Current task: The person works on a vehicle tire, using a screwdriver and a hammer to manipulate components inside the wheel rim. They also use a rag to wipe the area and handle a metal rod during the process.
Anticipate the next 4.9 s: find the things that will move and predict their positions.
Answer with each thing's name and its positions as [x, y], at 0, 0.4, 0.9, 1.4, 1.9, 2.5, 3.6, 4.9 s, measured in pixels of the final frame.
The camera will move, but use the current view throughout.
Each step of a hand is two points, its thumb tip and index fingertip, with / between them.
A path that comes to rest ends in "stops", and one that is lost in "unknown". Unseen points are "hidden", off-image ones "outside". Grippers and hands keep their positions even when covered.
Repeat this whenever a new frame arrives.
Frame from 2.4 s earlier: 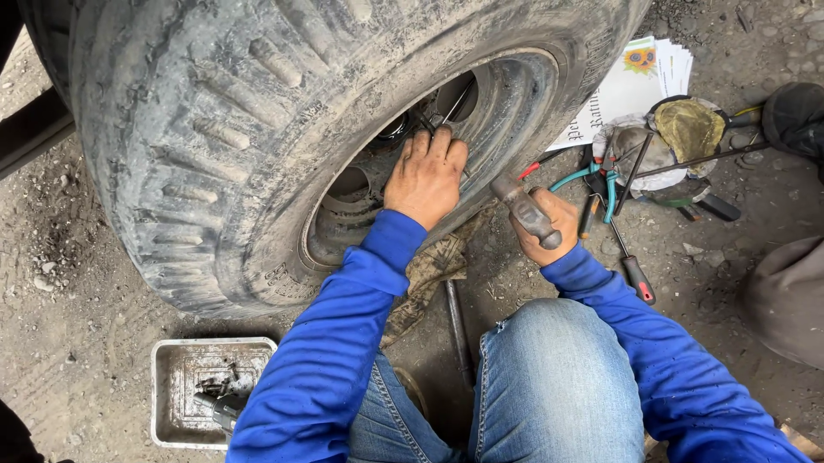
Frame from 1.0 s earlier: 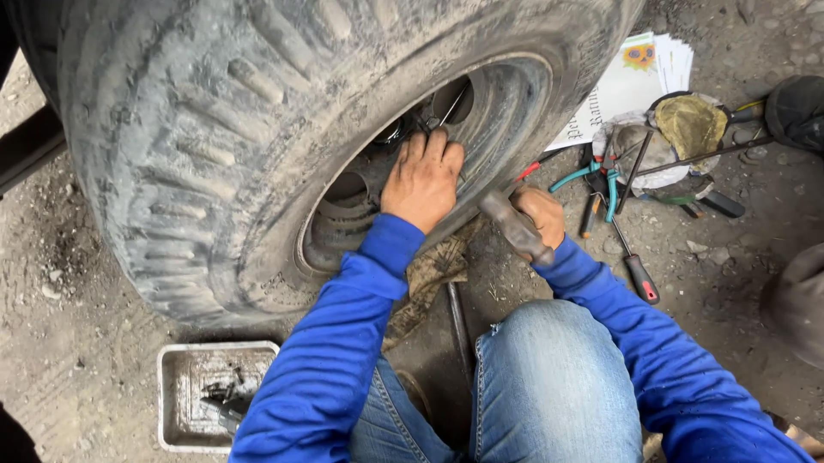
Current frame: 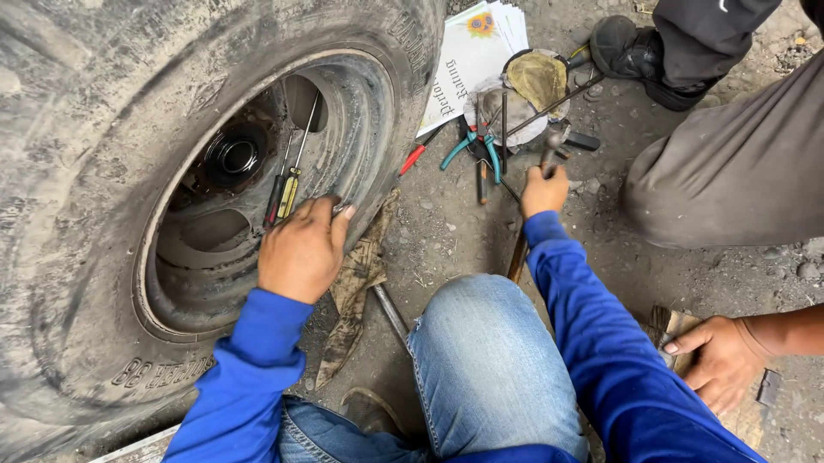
hammer with orange-brown handle: [534, 206] [529, 193] stops
dirty beige rag: [358, 283] [358, 283] [358, 283] [358, 283] [358, 283] [361, 260] [390, 152] [312, 338]
short metal rod (punch): [339, 208] [350, 227] [369, 187] [539, 119] [514, 102] stops
left hand: [349, 213]/[335, 208] [347, 215]/[346, 223] [367, 210]/[367, 200] [311, 264]/[312, 245] [322, 271]/[321, 255] [371, 299]/[361, 299] [380, 159]/[376, 158] [265, 368]/[268, 434]
right hand: [532, 169]/[540, 171] [533, 162]/[554, 148] [406, 218]/[402, 216] [535, 140]/[541, 137] [529, 144]/[548, 117] [428, 222]/[417, 201] [525, 226]/[526, 199] [701, 84]/[642, 95]

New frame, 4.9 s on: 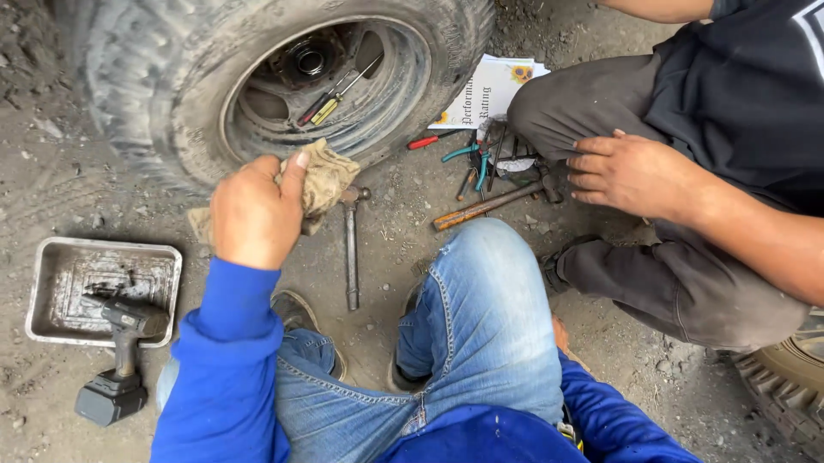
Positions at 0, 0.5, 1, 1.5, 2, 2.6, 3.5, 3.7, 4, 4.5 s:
dirty beige rag: [315, 180] [291, 214] [352, 256] [388, 198] [379, 202] stops
left hand: [296, 157]/[276, 199] [270, 190]/[264, 197] [336, 226]/[326, 241] [368, 161]/[366, 178] [254, 161]/[256, 104] [252, 168]/[241, 86] [259, 277]/[263, 231] [225, 327]/[232, 269] [246, 300]/[249, 254] [280, 231]/[280, 205]
right hand: [608, 151]/[574, 141] [558, 216]/[560, 193] [377, 274]/[385, 258] [377, 241]/[386, 228] [316, 233]/[284, 167] [178, 324]/[177, 193] [506, 225]/[524, 213] [530, 218]/[551, 204] [513, 189]/[541, 180] [496, 206]/[519, 192]

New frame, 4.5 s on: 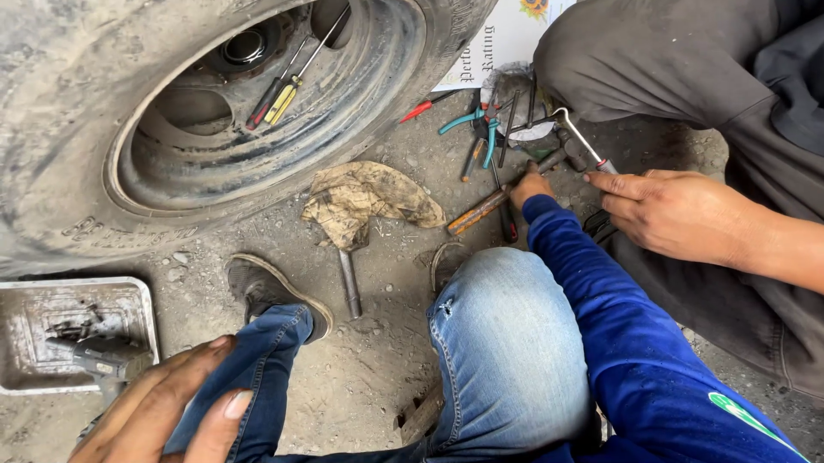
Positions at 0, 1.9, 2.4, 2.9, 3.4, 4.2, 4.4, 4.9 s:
dirty beige rag: [364, 199] [422, 176] [475, 87] [464, 98] stops
long screwdriver with black and red handle: [503, 212] [503, 212] [503, 212] [509, 218] [514, 224] [341, 386] [297, 361] [275, 320]
left hand: [237, 394]/[230, 345] [242, 377]/[230, 340] [246, 376]/[234, 340] [239, 382]/[227, 340] [282, 399]/[265, 347] [135, 331]/[158, 305] [107, 309]/[115, 341] [133, 292]/[157, 328]
right hand: [505, 187]/[531, 165] [486, 136]/[478, 136] [489, 59]/[502, 44] [499, 216]/[514, 212] [519, 250]/[530, 247] [418, 409]/[387, 353] [360, 377]/[340, 326] [332, 324]/[307, 291]

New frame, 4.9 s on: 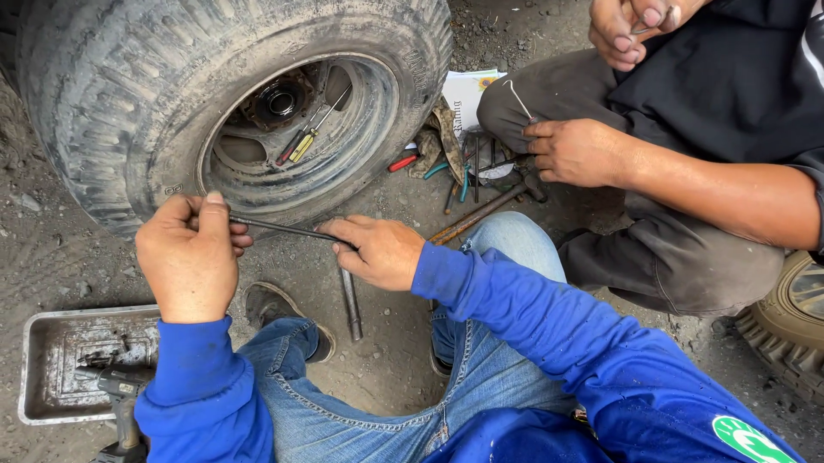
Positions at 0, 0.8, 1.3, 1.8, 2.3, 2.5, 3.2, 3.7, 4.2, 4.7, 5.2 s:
long screwdriver with black and red handle: [299, 231] [309, 240] [309, 242] [295, 253] [314, 166] [316, 138] [306, 102] [308, 101] [309, 104] [309, 106] [302, 108]
left hand: [214, 196]/[225, 221] [217, 211]/[232, 225] [214, 209]/[223, 235] [191, 211]/[194, 229] [275, 159]/[273, 158] [282, 133]/[281, 127] [275, 116]/[283, 114] [275, 114]/[283, 111] [279, 117]/[288, 114] [281, 118]/[289, 113] [272, 114]/[284, 113]
right hand: [338, 250]/[321, 230] [338, 250]/[327, 230] [337, 249]/[330, 231] [333, 271]/[323, 238] [348, 166]/[349, 157] [351, 150]/[353, 137] [351, 122]/[334, 105] [349, 118]/[334, 100] [351, 119]/[334, 101] [335, 112]/[348, 110] [317, 111]/[344, 122]

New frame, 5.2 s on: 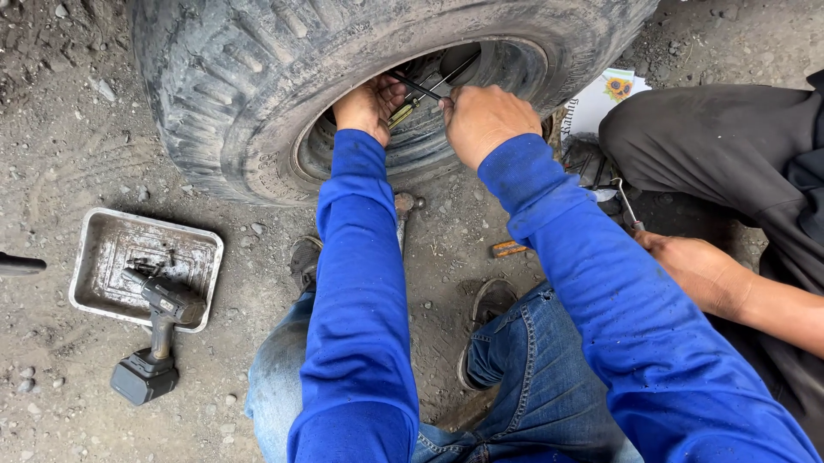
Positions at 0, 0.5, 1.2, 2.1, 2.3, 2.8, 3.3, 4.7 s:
long screwdriver with black and red handle: [426, 91] [437, 93] [483, 183] [571, 191] [567, 191] hidden hidden hidden
yellow-handled screwdriver: [409, 105] [409, 105] [409, 105] [417, 125] [422, 157] [458, 158] [466, 127] [461, 121]
small screwdriver with dark red handle: [394, 114] [394, 114] [394, 114] [408, 124] [412, 159] [448, 175] [431, 176] [311, 235]
left hand: [376, 73]/[390, 77] [386, 75]/[393, 77] [393, 119]/[386, 120] [416, 153]/[399, 141] [425, 185]/[413, 175] [473, 189]/[463, 171] [443, 184]/[456, 181] [308, 244]/[303, 236]
right hand: [443, 100]/[466, 116] [458, 105]/[472, 106] [503, 187]/[514, 185] [553, 210]/[571, 196] [551, 221]/[568, 200] [453, 170]/[472, 160] [466, 141]/[473, 132] [468, 132]/[456, 114]

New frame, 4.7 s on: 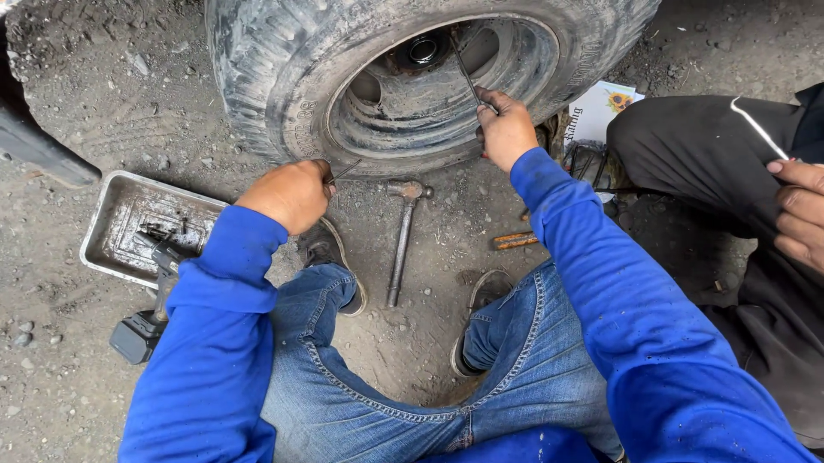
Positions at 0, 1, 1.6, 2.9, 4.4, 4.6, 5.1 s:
yellow-handled screwdriver: [476, 96] [493, 100] [485, 101] [488, 100] [513, 75] [490, 92] [480, 87]
small screwdriver with dark red handle: [335, 177] [324, 174] [323, 177] [322, 177] [335, 177] [335, 180] [325, 195]
left hand: [329, 189]/[323, 186] [319, 178]/[318, 184] [319, 184]/[315, 187] [318, 190]/[311, 186] [332, 188]/[327, 184] [334, 188]/[329, 183] [319, 208]/[314, 203]
right hand: [481, 107]/[472, 91] [488, 116]/[489, 105] [486, 111]/[486, 100] [496, 124]/[492, 111] [510, 89]/[515, 80] [494, 106]/[491, 90] [483, 108]/[479, 94]

